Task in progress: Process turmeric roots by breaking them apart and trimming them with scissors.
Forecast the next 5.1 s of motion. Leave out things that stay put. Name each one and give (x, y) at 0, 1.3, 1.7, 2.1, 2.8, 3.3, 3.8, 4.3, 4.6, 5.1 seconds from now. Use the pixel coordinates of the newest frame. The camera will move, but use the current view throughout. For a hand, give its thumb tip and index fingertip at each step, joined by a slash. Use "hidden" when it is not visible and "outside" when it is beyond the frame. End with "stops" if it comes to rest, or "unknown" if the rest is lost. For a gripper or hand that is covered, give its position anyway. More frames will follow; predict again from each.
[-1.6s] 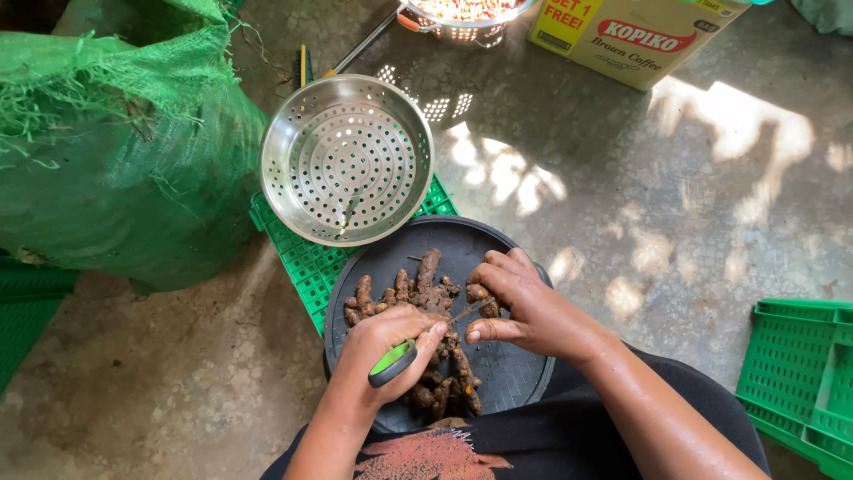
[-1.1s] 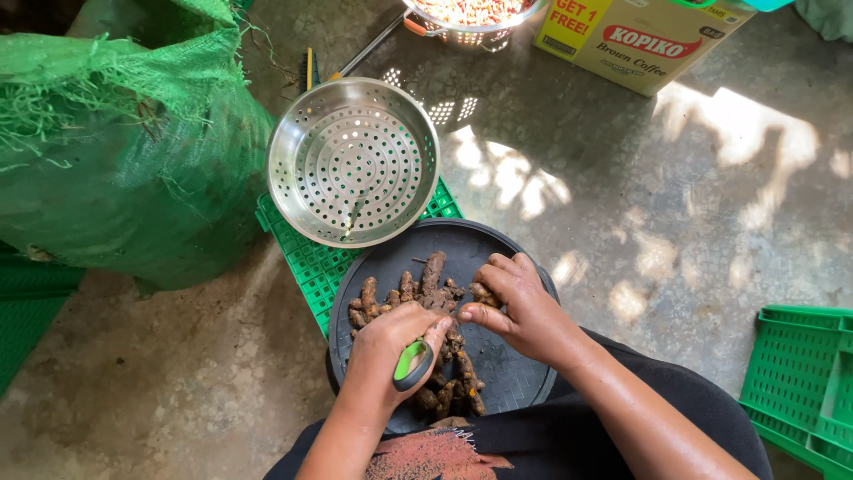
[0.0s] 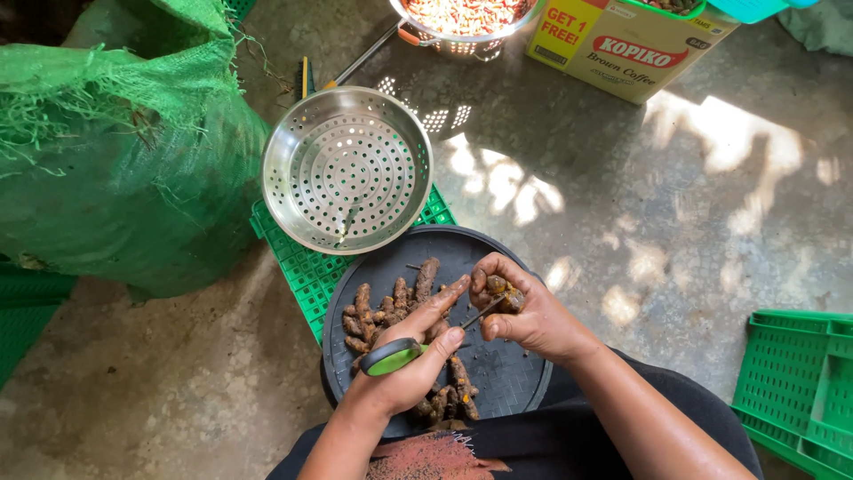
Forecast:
green and black scissors: (433, 343) (432, 348) (433, 348) (431, 329) (432, 332) (418, 319) (440, 317) (434, 307) (444, 316) (426, 313)
knobby branched turmeric root: (504, 293) (498, 303) (488, 308) (483, 292) (495, 291) (493, 273) (490, 282) (489, 287) (490, 298) (485, 301)
left hand: (458, 332)/(462, 282) (447, 343)/(442, 274) (449, 338)/(455, 280) (458, 318)/(464, 287) (467, 310)/(469, 282) (445, 298)/(453, 273) (464, 303)/(467, 264) (465, 293)/(472, 271) (461, 306)/(464, 272) (453, 299)/(460, 281)
right hand: (484, 329)/(481, 289) (464, 335)/(460, 307) (459, 333)/(452, 309) (452, 302)/(488, 308) (460, 293)/(461, 294) (480, 285)/(476, 267) (476, 292)/(473, 267) (476, 285)/(480, 275) (505, 253)/(478, 271) (481, 269)/(467, 268)

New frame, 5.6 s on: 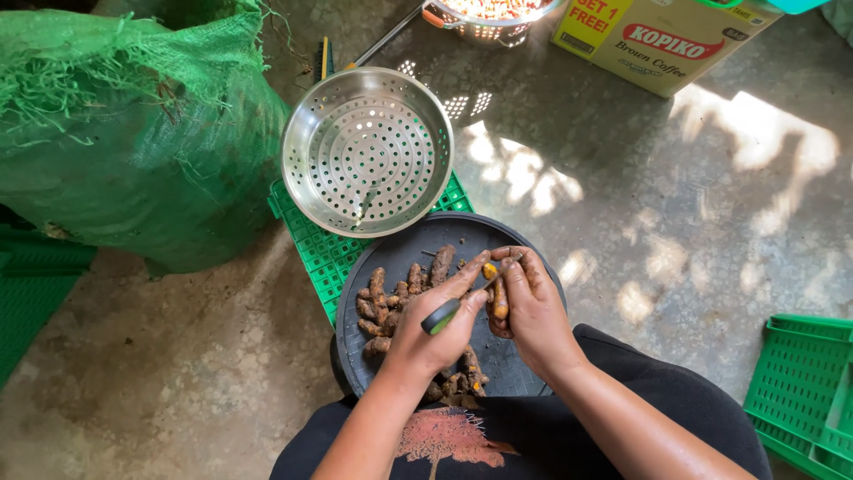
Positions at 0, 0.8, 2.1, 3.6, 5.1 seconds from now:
green and black scissors: (460, 301) (443, 291) (434, 293) (423, 293) (445, 312)
knobby branched turmeric root: (497, 292) (479, 289) (484, 294) (479, 283) (505, 258)
left hand: (477, 286)/(481, 256) (464, 283)/(458, 259) (457, 281)/(461, 271) (450, 280)/(462, 267) (480, 287)/(486, 293)
right hand: (511, 259)/(492, 253) (472, 323)/(468, 250) (495, 307)/(466, 291) (493, 289)/(477, 281) (498, 272)/(490, 246)

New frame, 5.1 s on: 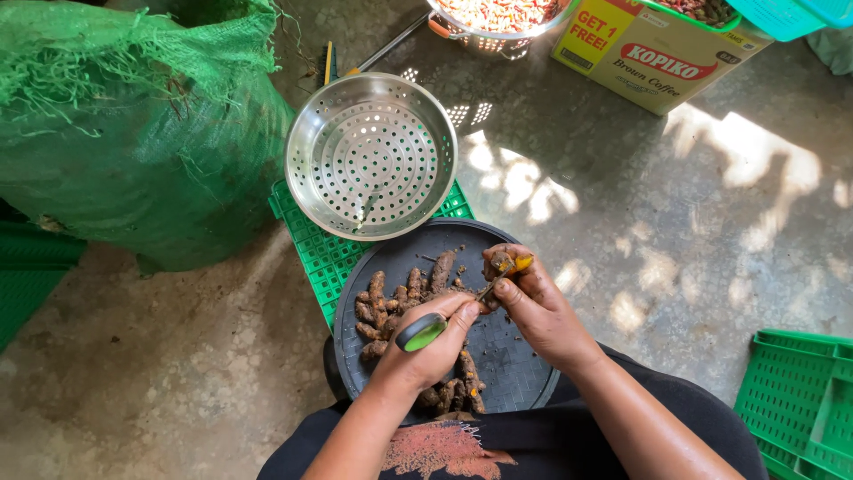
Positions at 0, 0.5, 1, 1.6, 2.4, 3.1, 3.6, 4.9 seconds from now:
green and black scissors: (446, 317) (459, 322) (468, 327) (464, 327) (441, 304) (446, 301) (444, 298) (466, 302)
left hand: (483, 293)/(488, 299) (483, 296)/(492, 304) (484, 302)/(493, 312) (488, 305)/(500, 307) (465, 288)/(468, 300) (466, 294)/(467, 268) (471, 288)/(473, 261) (471, 298)/(479, 269)
right hand: (501, 279)/(493, 253) (505, 274)/(498, 256) (501, 280)/(505, 264) (495, 287)/(504, 269) (510, 269)/(501, 271) (507, 287)/(501, 253) (495, 286)/(500, 245) (484, 289)/(489, 259)

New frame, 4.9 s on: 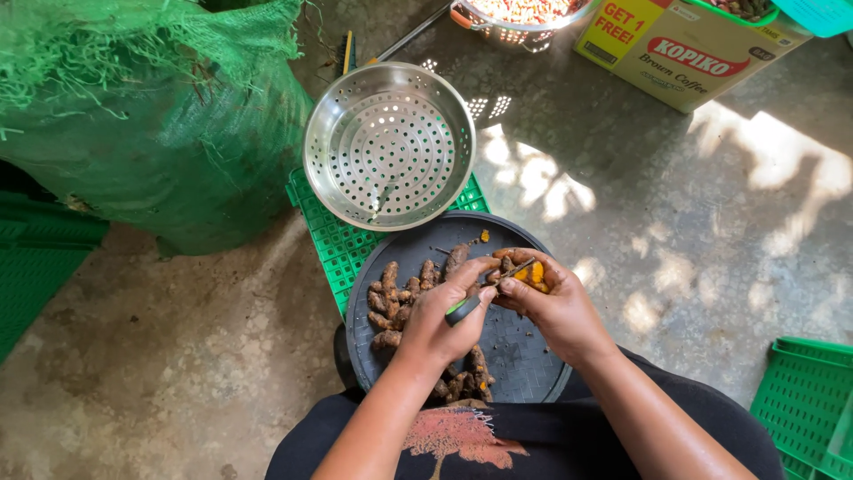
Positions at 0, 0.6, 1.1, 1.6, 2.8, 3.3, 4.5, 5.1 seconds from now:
green and black scissors: (481, 295) (485, 306) (472, 290) (474, 301) (463, 290) (452, 288) (445, 307) (457, 324)
left hand: (486, 291)/(496, 262) (493, 286)/(507, 266) (482, 280)/(490, 251) (488, 287)/(501, 265) (497, 283)/(502, 263) (489, 276)/(492, 255) (469, 285)/(464, 266) (491, 295)/(494, 270)
right hand: (500, 283)/(505, 253) (502, 274)/(513, 253) (514, 264)/(508, 252) (509, 288)/(512, 267) (507, 290)/(500, 271) (525, 280)/(509, 265) (515, 293)/(525, 259) (513, 281)/(527, 261)

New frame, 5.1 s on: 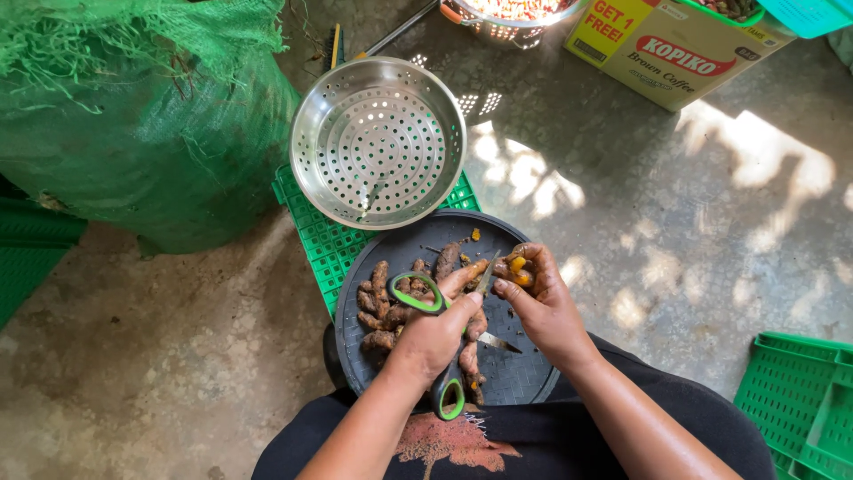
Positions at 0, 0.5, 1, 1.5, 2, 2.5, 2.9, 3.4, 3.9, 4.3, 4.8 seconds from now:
green and black scissors: (446, 324) (346, 304) (325, 301) (332, 314) (373, 344) (411, 380) (390, 369) (457, 371) (488, 347) (489, 354) (482, 353)
knobby branched turmeric root: (514, 272) (520, 268) (356, 127) stops
finger-shaped turmeric root: hidden hidden hidden (440, 334) (488, 353) (506, 332) (513, 313) (516, 324) (536, 320) (534, 329) (539, 330)
left hand: (480, 294)/(483, 269) (367, 276)/(369, 253) (340, 276)/(336, 254) (338, 291)/(335, 269) (410, 321)/(411, 310) (449, 363)/(444, 354) (429, 354)/(421, 344) (483, 359)/(476, 345) (513, 344)/(514, 352) (526, 348)/(518, 361) (521, 352)/(513, 367)
right hand: (503, 280)/(516, 260) (508, 279)/(518, 259) (422, 229)/(426, 200) (430, 349)/(442, 333) (505, 351)/(495, 337) (520, 316)/(508, 309) (530, 294)/(515, 289) (526, 315)/(507, 286) (572, 287)/(512, 289) (584, 301)/(521, 301) (576, 298)/(523, 300)

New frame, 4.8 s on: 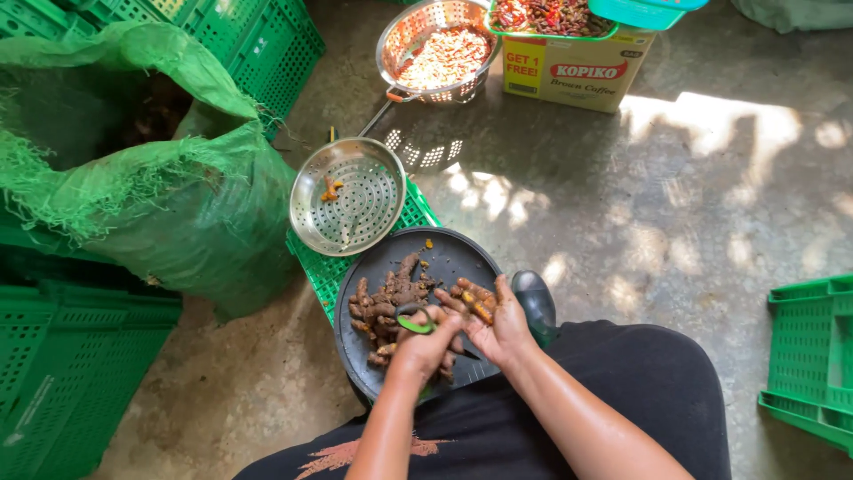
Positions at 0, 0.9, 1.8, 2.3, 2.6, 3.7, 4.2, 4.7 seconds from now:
green and black scissors: (429, 327) (432, 337) (438, 327) (429, 325) (426, 313) (422, 317) (421, 308) (428, 330)
left hand: (460, 321)/(458, 335) (456, 336)/(451, 349) (466, 319)/(454, 327) (453, 323)/(430, 321) (434, 315)/(411, 305) (445, 324)/(410, 312) (436, 316)/(408, 307) (449, 335)/(422, 323)
right hand: (504, 273)/(458, 282) (470, 282)/(461, 282) (477, 285)/(475, 281) (479, 292)/(473, 288) (474, 283)/(463, 285) (475, 289)/(470, 285) (470, 291)/(460, 289) (476, 286)/(469, 288)

